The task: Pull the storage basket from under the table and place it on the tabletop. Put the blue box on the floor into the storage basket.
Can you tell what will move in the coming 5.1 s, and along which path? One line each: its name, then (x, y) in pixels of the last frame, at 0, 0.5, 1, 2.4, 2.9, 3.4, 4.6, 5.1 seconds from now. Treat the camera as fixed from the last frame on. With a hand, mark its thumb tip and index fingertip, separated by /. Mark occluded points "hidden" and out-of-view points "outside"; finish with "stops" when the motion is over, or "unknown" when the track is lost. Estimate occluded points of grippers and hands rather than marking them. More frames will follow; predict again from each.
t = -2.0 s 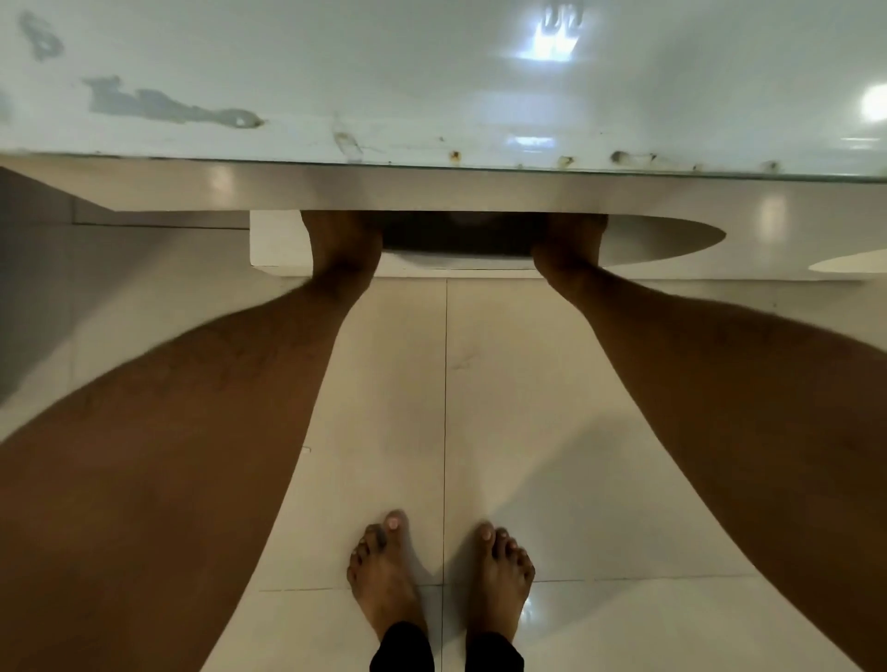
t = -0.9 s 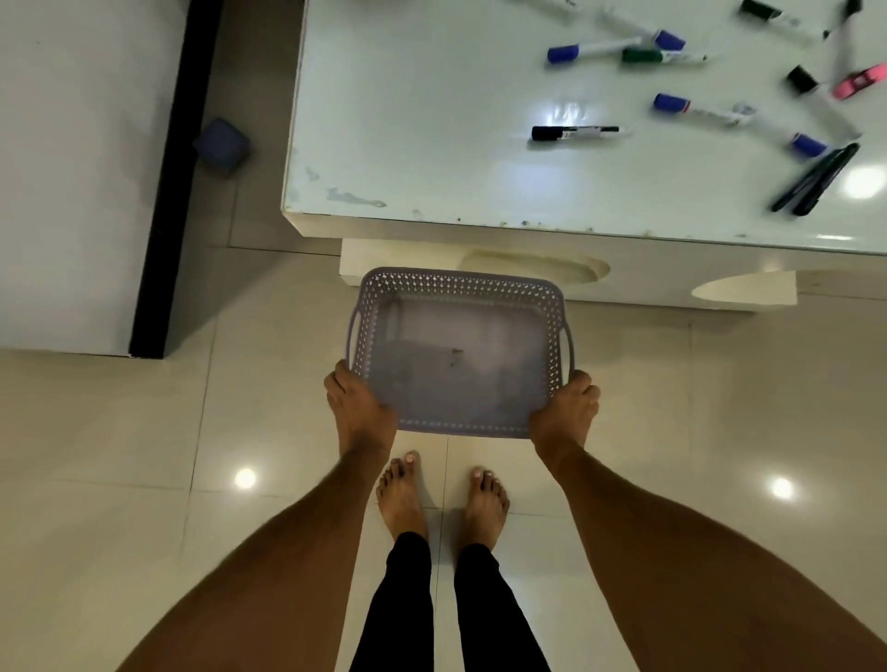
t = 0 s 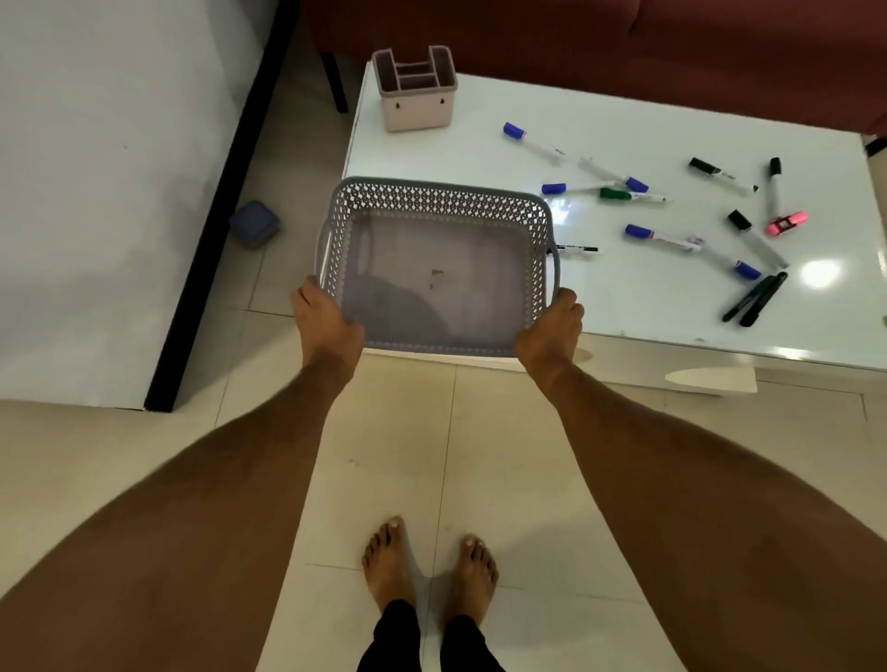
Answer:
gray perforated storage basket: (438, 270) (445, 248) (459, 243) (485, 265) stops
square blue-gray box: (254, 223) (254, 223) (254, 223) (254, 223) (254, 223) (256, 227) (291, 83) (425, 179)
left hand: (341, 330)/(315, 290) (355, 292)/(331, 246) (361, 288)/(335, 236) (150, 112)/(125, 117) (224, 185)/(209, 191) (246, 216)/(233, 227) (265, 47)/(251, 46) (391, 173)/(378, 131)
right hand: (522, 341)/(553, 300) (520, 299)/(553, 268) (515, 284)/(559, 255) (237, 95)/(270, 76) (240, 177)/(262, 161) (259, 214)/(278, 212) (292, 49)/(310, 54) (439, 153)/(449, 155)

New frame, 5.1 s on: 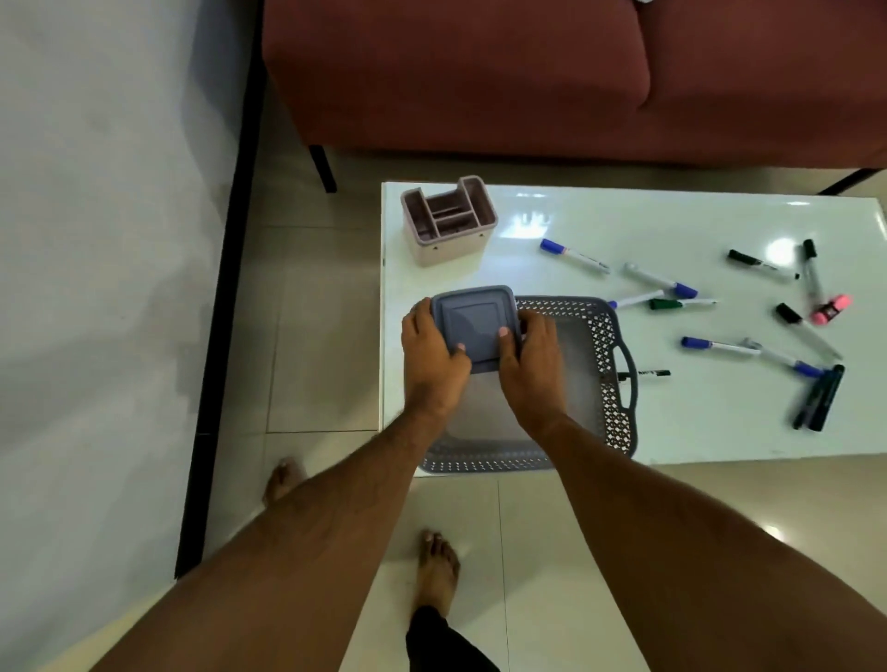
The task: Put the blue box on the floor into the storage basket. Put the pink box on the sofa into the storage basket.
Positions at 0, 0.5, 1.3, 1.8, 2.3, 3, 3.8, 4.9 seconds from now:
square blue-gray box: (475, 327) (464, 346) (460, 341) (451, 344) stops
small pink box: hidden hidden hidden outside outside outside outside (601, 16)
left hand: (457, 352)/(433, 304) (460, 378)/(432, 331) (449, 363)/(433, 311) (300, 165)/(267, 130) outside outside outside (594, 13)/(590, 25)
right hand: (507, 329)/(513, 323) (492, 352)/(496, 351) (484, 332)/(504, 316) (389, 196)/(422, 171) outside outside outside (592, 28)/(627, 27)

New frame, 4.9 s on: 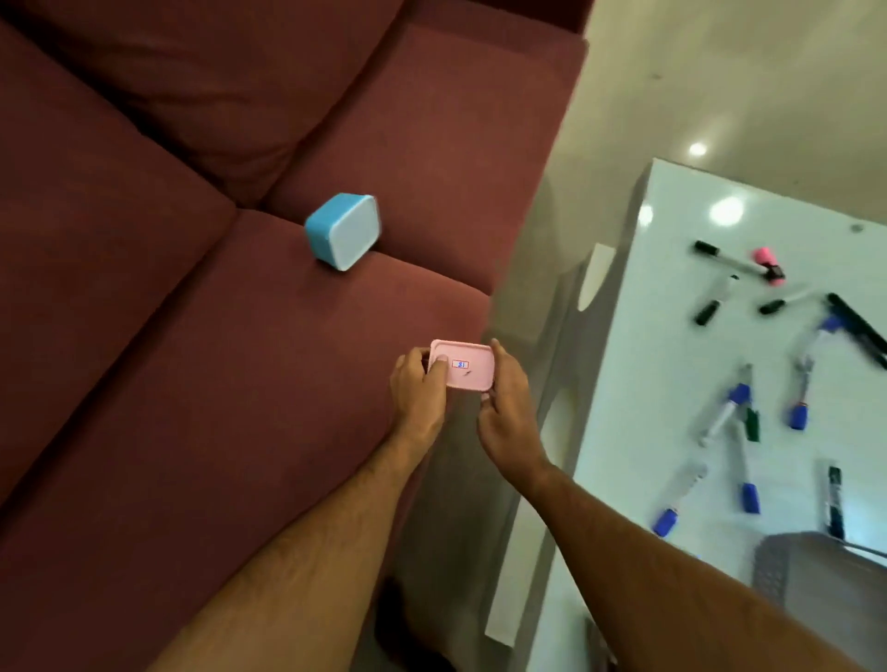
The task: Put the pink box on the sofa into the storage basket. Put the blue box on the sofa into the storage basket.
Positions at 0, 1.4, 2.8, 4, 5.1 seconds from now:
small pink box: (462, 366) (805, 640) (780, 656) stops
blue box with pale lid: (342, 230) hidden hidden (302, 195) (383, 222)
left hand: (439, 360)/(438, 362) (845, 667)/(827, 634) (853, 563)/(828, 548) (317, 220)/(276, 196) (358, 214)/(345, 198)
right hand: (484, 393)/(494, 346) outside/(863, 636) outside (370, 214)/(391, 199) (399, 214)/(414, 211)

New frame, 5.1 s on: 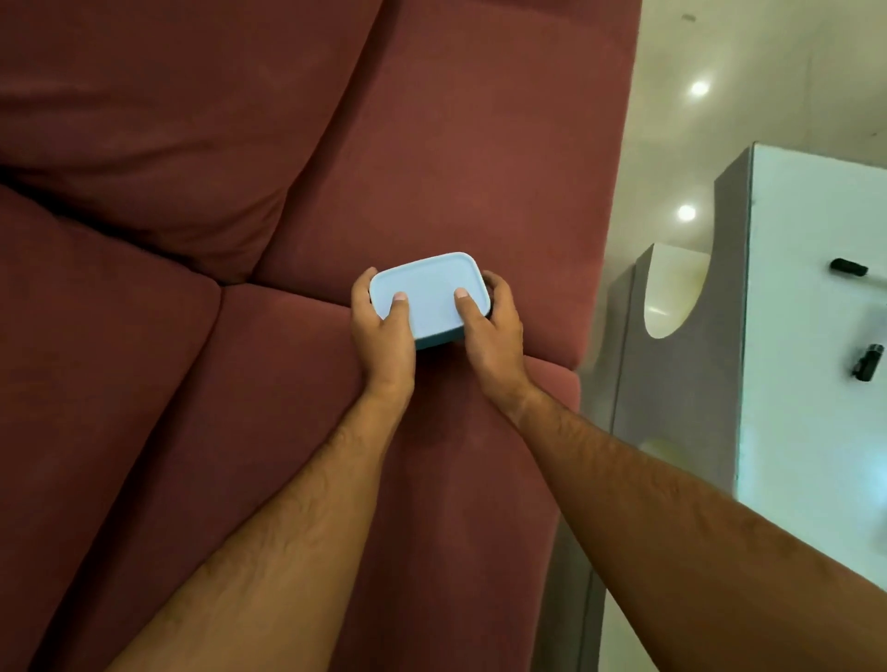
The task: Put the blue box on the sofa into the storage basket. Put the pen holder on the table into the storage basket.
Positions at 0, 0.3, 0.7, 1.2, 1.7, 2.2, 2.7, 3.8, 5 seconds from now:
blue box with pale lid: (430, 298) (582, 334) outside outside outside outside outside outside outside
left hand: (397, 298)/(374, 272) (540, 328)/(508, 300) (861, 454)/(814, 404) outside outside outside outside outside outside
right hand: (458, 293)/(472, 279) (615, 330)/(612, 311) outside outside outside outside outside outside outside

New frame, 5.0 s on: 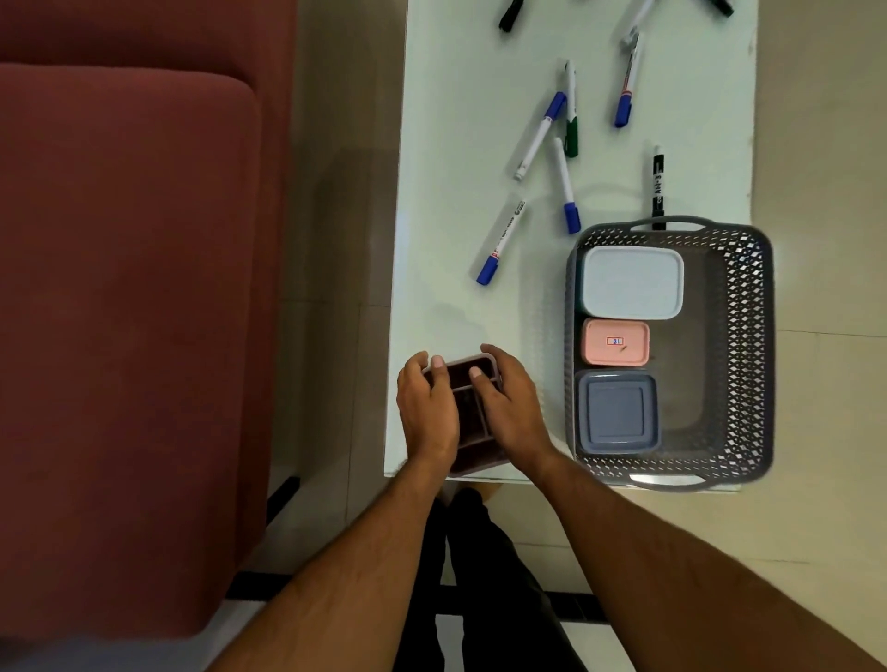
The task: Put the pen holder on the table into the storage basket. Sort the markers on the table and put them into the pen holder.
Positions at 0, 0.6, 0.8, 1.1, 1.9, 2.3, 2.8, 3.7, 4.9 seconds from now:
dusty pink pen holder: (464, 412) (536, 331) (614, 298) (739, 305) (758, 364) (728, 365) (723, 357) (725, 353) (714, 355)
pair of blue-capped white markers: (565, 186) (565, 186) (565, 186) (565, 186) (565, 186) (565, 186) (565, 186) (565, 186) (565, 166)
pair of black-capped and blue-capped markers: (658, 187) (658, 187) (658, 187) (658, 187) (658, 187) (658, 187) (658, 187) (658, 187) (657, 211)
left hand: (433, 355)/(426, 351) (497, 254)/(494, 253) (590, 214)/(573, 217) (718, 227)/(706, 240) (753, 301)/(718, 302) (729, 309)/(693, 308) (723, 318)/(685, 305) (720, 318)/(677, 314) (579, 173)/(554, 175)
right hand: (475, 368)/(481, 346) (563, 275)/(557, 257) (661, 235)/(639, 223) (790, 251)/(768, 235) (806, 318)/(783, 311) (756, 319)/(747, 314) (756, 315)/(748, 302) (765, 306)/(754, 299) (664, 182)/(629, 181)

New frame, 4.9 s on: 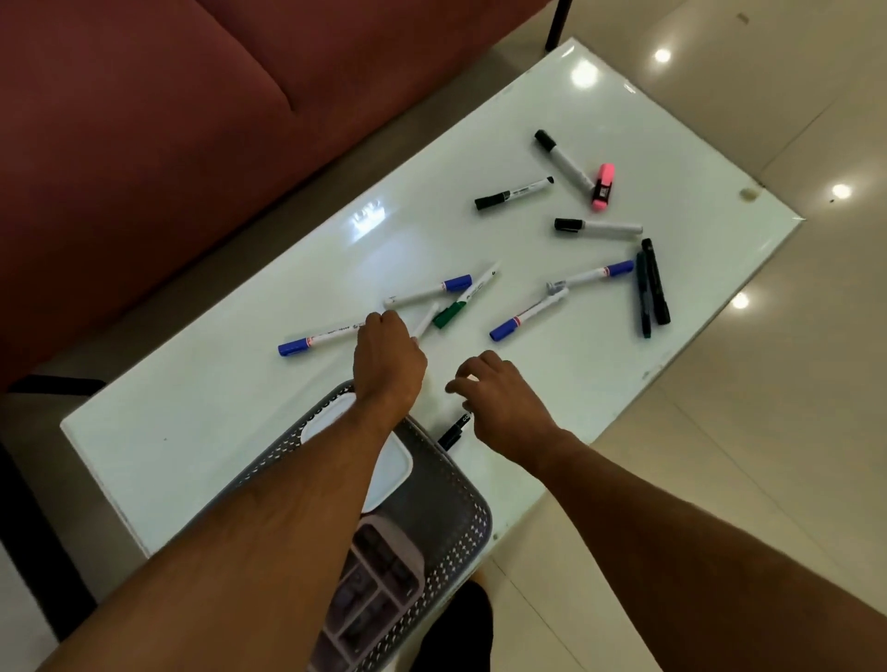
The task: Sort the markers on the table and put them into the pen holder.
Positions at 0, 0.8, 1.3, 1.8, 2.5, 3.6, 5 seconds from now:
pair of blue-capped white markers: (420, 327) (380, 299) (341, 327) (264, 276) (178, 628) outside (283, 638)
pair of black-capped and blue-capped markers: (459, 427) (508, 357) (527, 324) (404, 251) (321, 481) (369, 522) (362, 538)
green-capped white marker: (466, 296) (466, 296) (466, 296) (466, 296) (466, 296) (466, 296) (488, 296)
left hand: (409, 337)/(396, 323) (394, 309)/(393, 285) (351, 336)/(342, 323) (280, 286)/(282, 282) (189, 604)/(179, 598) (264, 644)/(246, 640) (488, 305)/(471, 301)
right hand: (472, 407)/(446, 379) (512, 362)/(485, 355) (533, 336)/(516, 328) (413, 272)/(399, 261) (299, 499)/(299, 475) (359, 547)/(336, 511) (594, 290)/(569, 271)

